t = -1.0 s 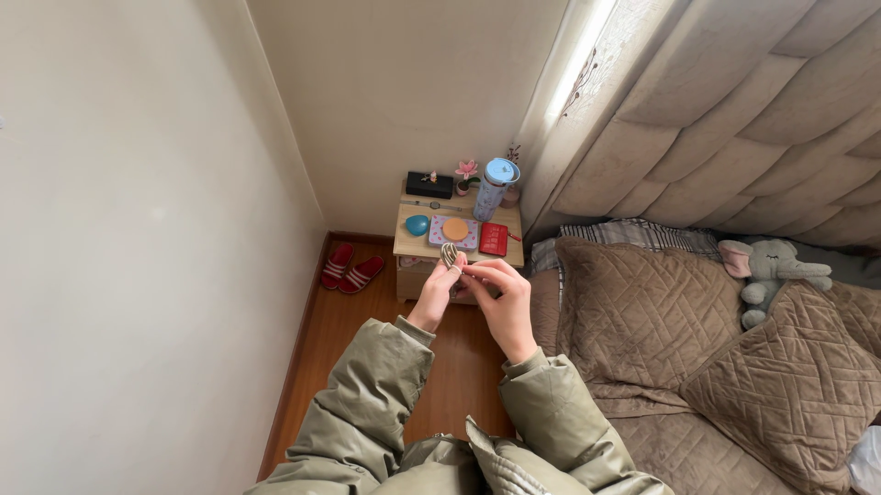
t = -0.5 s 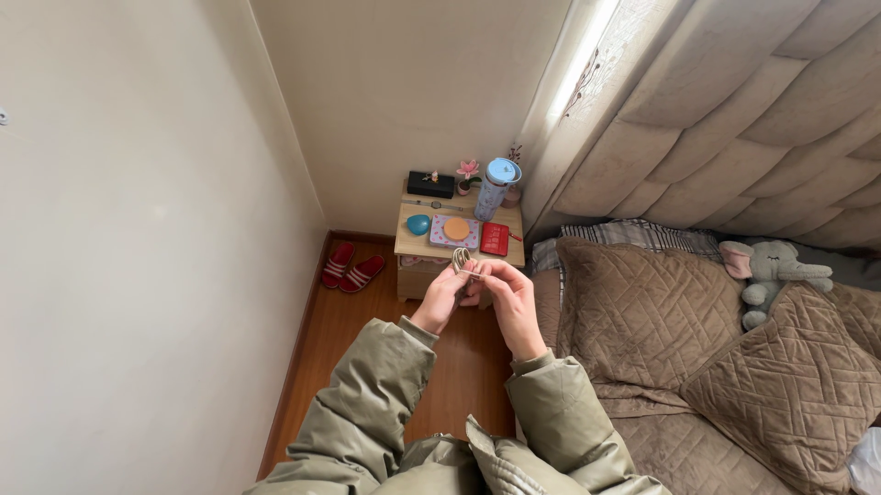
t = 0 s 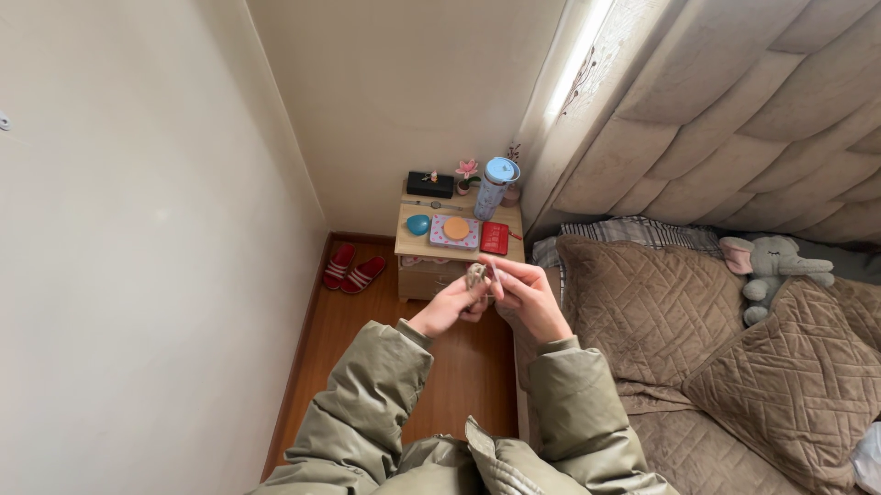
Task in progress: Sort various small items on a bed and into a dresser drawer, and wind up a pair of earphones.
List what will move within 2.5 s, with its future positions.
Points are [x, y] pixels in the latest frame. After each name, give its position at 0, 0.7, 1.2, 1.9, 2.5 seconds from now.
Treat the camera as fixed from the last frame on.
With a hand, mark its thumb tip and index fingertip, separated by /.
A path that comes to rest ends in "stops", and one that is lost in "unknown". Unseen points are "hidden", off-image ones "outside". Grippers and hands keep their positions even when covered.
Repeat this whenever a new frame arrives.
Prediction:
left hand: [482, 282]/[488, 291] [483, 296]/[492, 287] [484, 315]/[478, 322] [482, 303]/[492, 312] [477, 290]/[477, 288]
right hand: [501, 282]/[476, 268] [503, 277]/[500, 249] [477, 304]/[475, 297] [489, 290]/[485, 285] [494, 301]/[504, 305]

